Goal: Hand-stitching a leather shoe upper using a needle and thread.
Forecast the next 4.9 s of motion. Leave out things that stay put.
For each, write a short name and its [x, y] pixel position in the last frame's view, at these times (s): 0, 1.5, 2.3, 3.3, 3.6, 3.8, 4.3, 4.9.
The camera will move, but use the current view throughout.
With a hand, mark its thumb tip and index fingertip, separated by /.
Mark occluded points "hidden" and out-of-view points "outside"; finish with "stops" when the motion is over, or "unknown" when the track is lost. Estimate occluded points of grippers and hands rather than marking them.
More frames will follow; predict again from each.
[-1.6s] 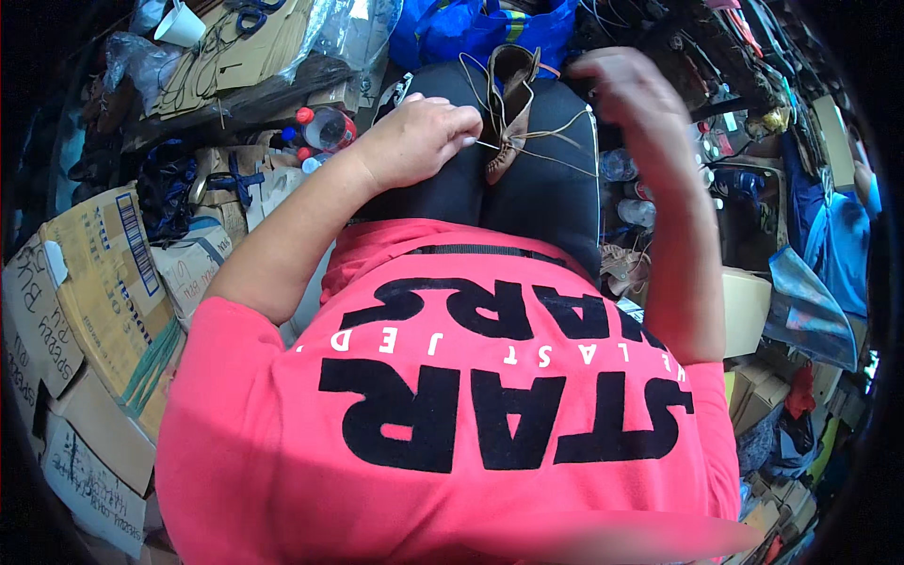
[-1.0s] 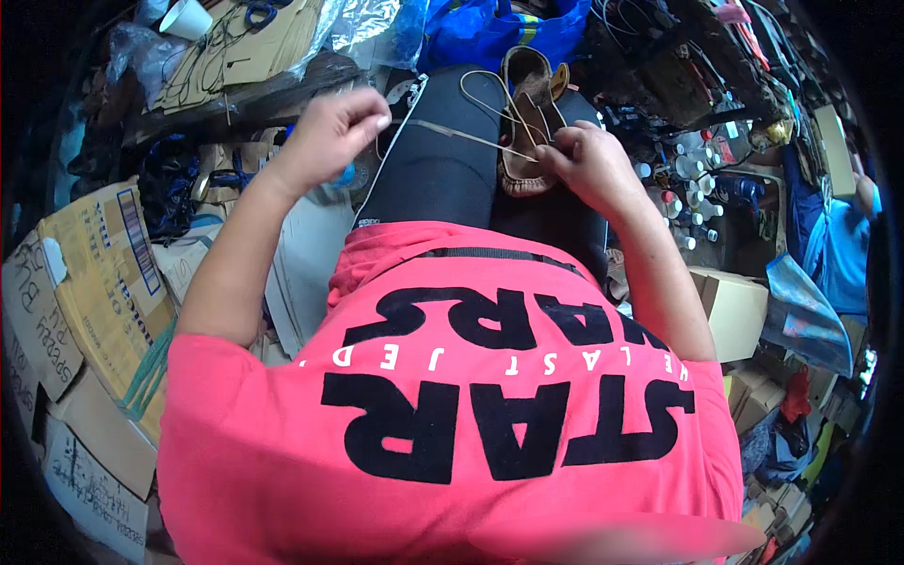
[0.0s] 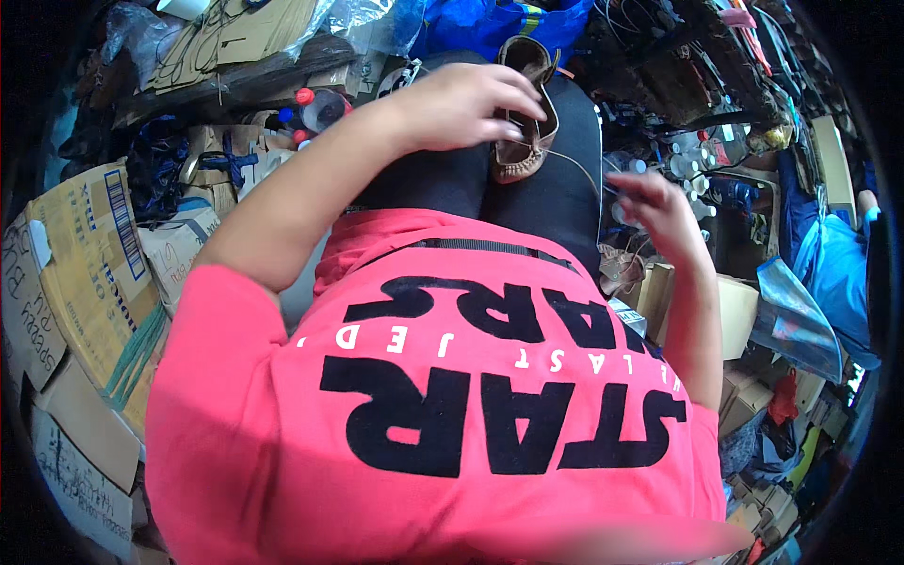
tan stitching thread: [568, 160] [410, 88] [504, 131] [569, 177] [563, 169] [561, 170] [563, 170] [568, 173]
metal sewing needle: [612, 164] hidden hidden [593, 176] [565, 162] [559, 160] stops
left hand: [507, 132]/[529, 113] [527, 145]/[544, 119] [373, 14]/[361, 46] [558, 149]/[547, 133] [551, 145]/[553, 143] [550, 146]/[555, 146] [547, 145]/[558, 147] [537, 152]/[556, 148]
right hand: [627, 209]/[613, 187] [563, 171]/[560, 164] [641, 251]/[643, 263] [602, 200]/[610, 208] [587, 177]/[574, 160] [587, 172]/[573, 158] [578, 168]/[571, 156] [579, 166]/[569, 156]

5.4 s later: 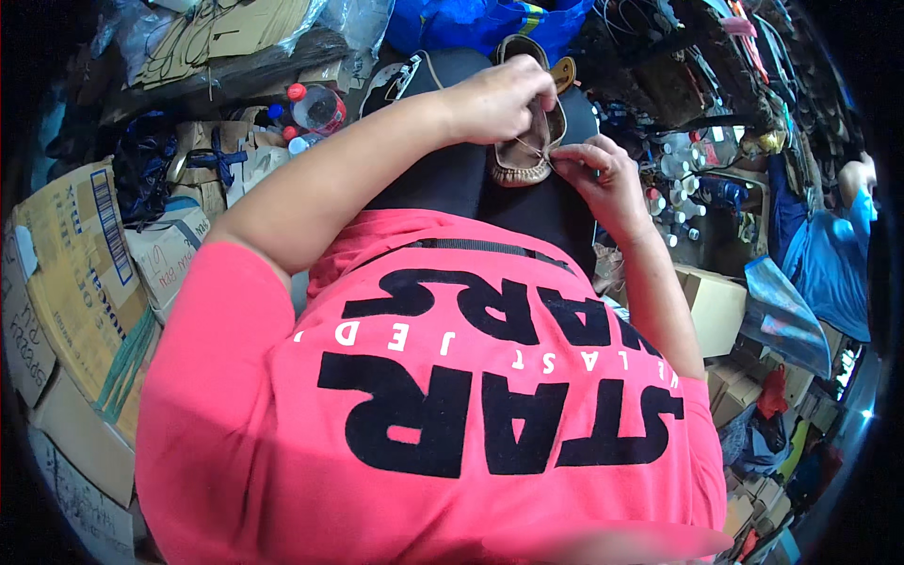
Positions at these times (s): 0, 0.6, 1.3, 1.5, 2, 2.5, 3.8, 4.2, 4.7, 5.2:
tan stitching thread: [534, 151] [558, 174] [563, 179] [553, 167] [569, 175] [559, 160] [524, 130] [530, 141] [567, 153] [561, 163]
metal sewing needle: [548, 153] [546, 154] [545, 153] [550, 153] hidden hidden hidden hidden [580, 146] [553, 153]
left hand: [516, 116]/[539, 113] [505, 142]/[521, 139] [521, 145]/[532, 146] [506, 153]/[519, 143] [530, 153]/[528, 139] [519, 142]/[518, 136] [468, 69]/[461, 76] [325, 84]/[325, 74] [521, 137]/[538, 117] [539, 150]/[541, 145]
right hand: [561, 167]/[555, 154] [586, 175]/[559, 155] [575, 172]/[554, 153] [566, 174]/[556, 151] [557, 154]/[555, 148] [580, 170]/[586, 167] [682, 129]/[671, 123] [647, 221]/[642, 212] [604, 162]/[599, 151] [573, 162]/[564, 152]

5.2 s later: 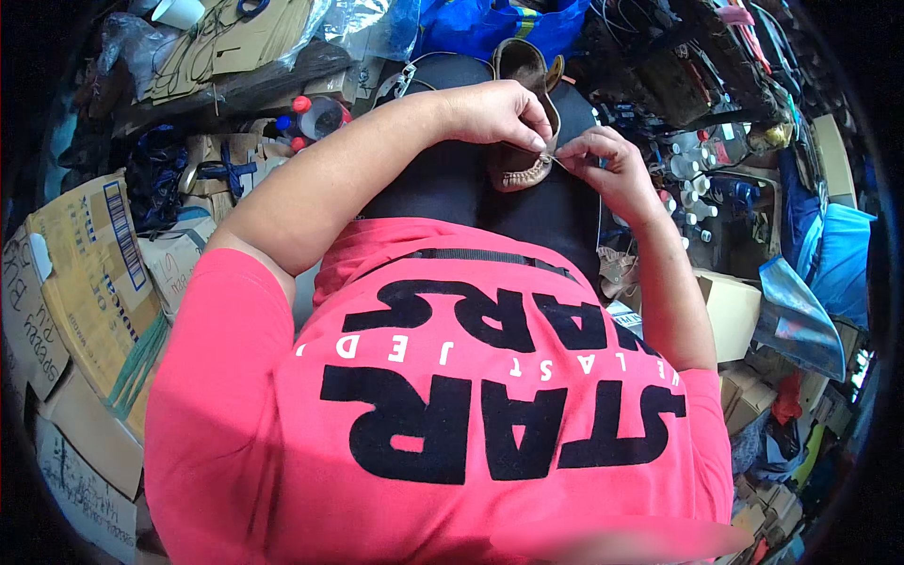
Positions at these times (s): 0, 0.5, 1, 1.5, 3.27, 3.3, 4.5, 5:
tan stitching thread: [562, 167] [542, 165] [535, 168] [530, 159] [566, 169] [552, 166] [547, 148] [568, 174]
metal sewing needle: [554, 157] [545, 162] hidden hidden hidden hidden hidden [601, 179]
left hand: [538, 154]/[541, 149] [528, 162]/[546, 161] [528, 156]/[542, 147] [429, 149]/[426, 138] [519, 146]/[503, 124] [514, 118]/[496, 99] [554, 132]/[558, 120] [557, 140]/[550, 126]
right hand: [575, 165]/[565, 155] [574, 177]/[558, 165] [562, 172]/[554, 165] [725, 203]/[708, 205] [539, 144]/[550, 123] [539, 149]/[551, 130] [556, 149]/[571, 151] [601, 187]/[620, 212]

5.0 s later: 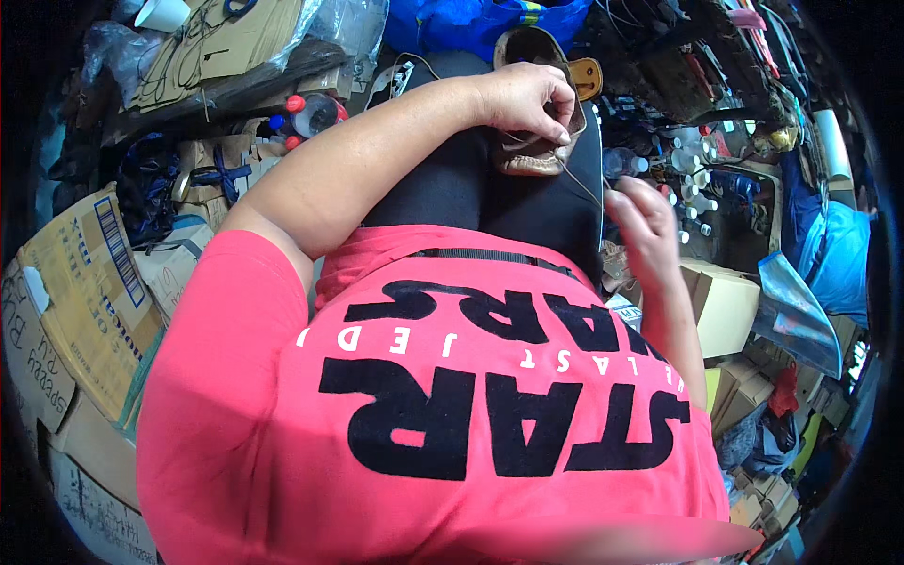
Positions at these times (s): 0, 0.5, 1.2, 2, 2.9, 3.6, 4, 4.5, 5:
tan stitching thread: [573, 177] [566, 167] [567, 164] [573, 171] [554, 154] [536, 152] [567, 177] stops
metal sewing needle: [607, 184] [574, 157] [570, 157] [567, 155] [559, 153] hidden hidden hidden hidden
metal sewing needle: hidden hidden hidden hidden hidden [516, 147] [541, 146] stops
left hand: [561, 141]/[555, 125] [558, 139]/[567, 139] [559, 142]/[571, 141] [548, 152]/[569, 146] [544, 146]/[565, 142] [485, 151]/[494, 147] [507, 138]/[518, 134] [506, 144]/[518, 142] [515, 142]/[525, 141]
right hand: [608, 193]/[625, 217] [600, 180]/[587, 162] [599, 170]/[586, 158] [586, 170]/[571, 155] [571, 166]/[565, 151] [583, 194]/[563, 166] [593, 183]/[568, 160] [585, 167]/[566, 154] [586, 174]/[564, 153]

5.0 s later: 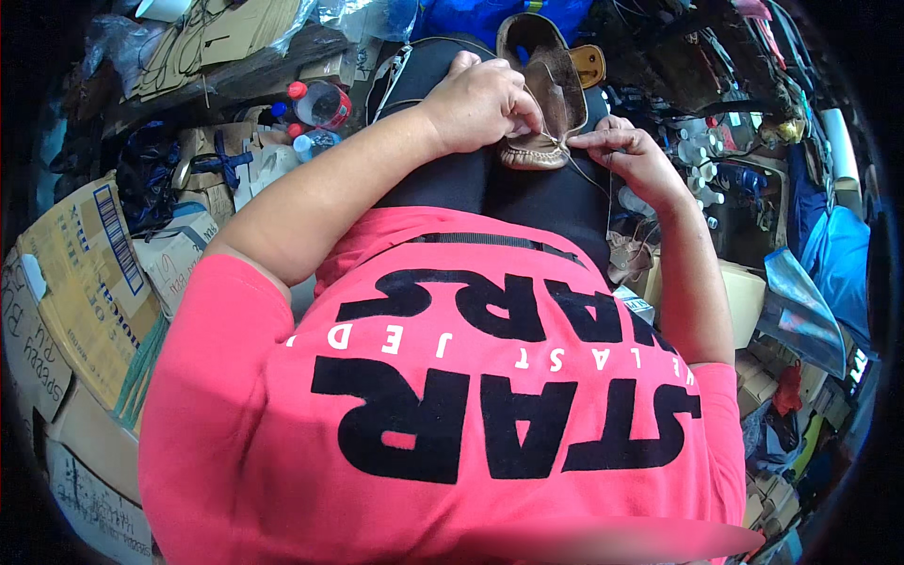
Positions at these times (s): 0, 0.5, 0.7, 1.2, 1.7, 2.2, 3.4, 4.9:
tan stitching thread: [576, 165] [579, 168] [579, 167] [579, 166] [569, 145] [578, 172] [446, 42] [580, 141]
left hand: [520, 127]/[531, 126] [523, 131]/[530, 127] [521, 131]/[529, 126] [536, 134]/[545, 132] [533, 133]/[534, 120] [549, 137]/[542, 129] [539, 142]/[542, 134] [540, 123]/[561, 100]
right hand: [593, 160]/[570, 139] [597, 162]/[572, 141] [594, 163]/[571, 139] [589, 162]/[567, 139] [578, 155]/[570, 133] [568, 146]/[571, 143] [587, 149]/[578, 141] [626, 151]/[621, 138]

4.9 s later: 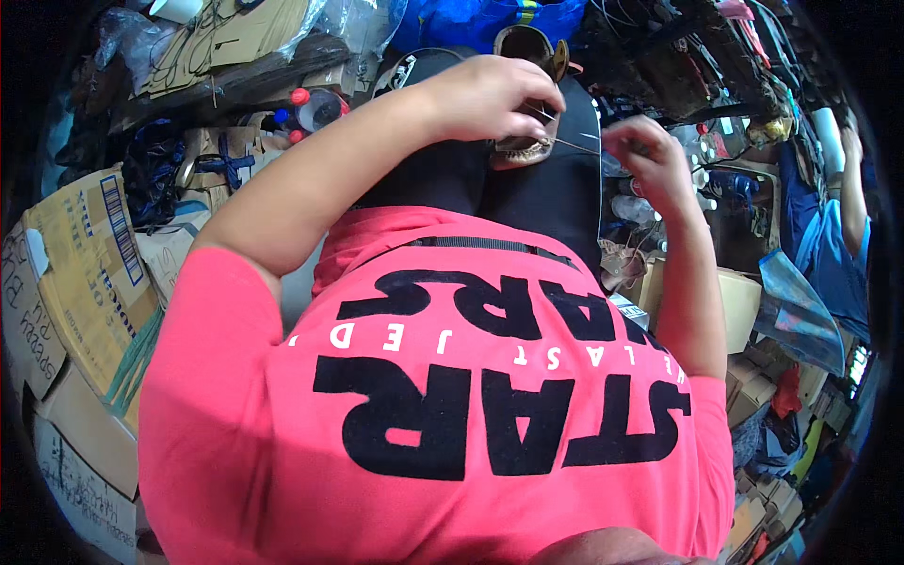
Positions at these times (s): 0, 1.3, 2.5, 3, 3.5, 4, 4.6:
tan stitching thread: [572, 145] [563, 168] [561, 152] [547, 144] [449, 87] [441, 67] [572, 169]
metal sewing needle: [590, 137] hidden hidden hidden hidden hidden [572, 149]
left hand: [533, 127]/[553, 106] [529, 146]/[551, 148] [428, 1]/[428, 39] [438, 61]/[436, 63] [528, 177]/[525, 161] [558, 132]/[556, 113] [557, 134]/[554, 126]
right hand: [617, 156]/[612, 143] [589, 157]/[559, 151] [638, 221]/[645, 235] [680, 195]/[684, 174] [544, 131]/[558, 105] [558, 155]/[578, 159] [594, 175]/[588, 164]

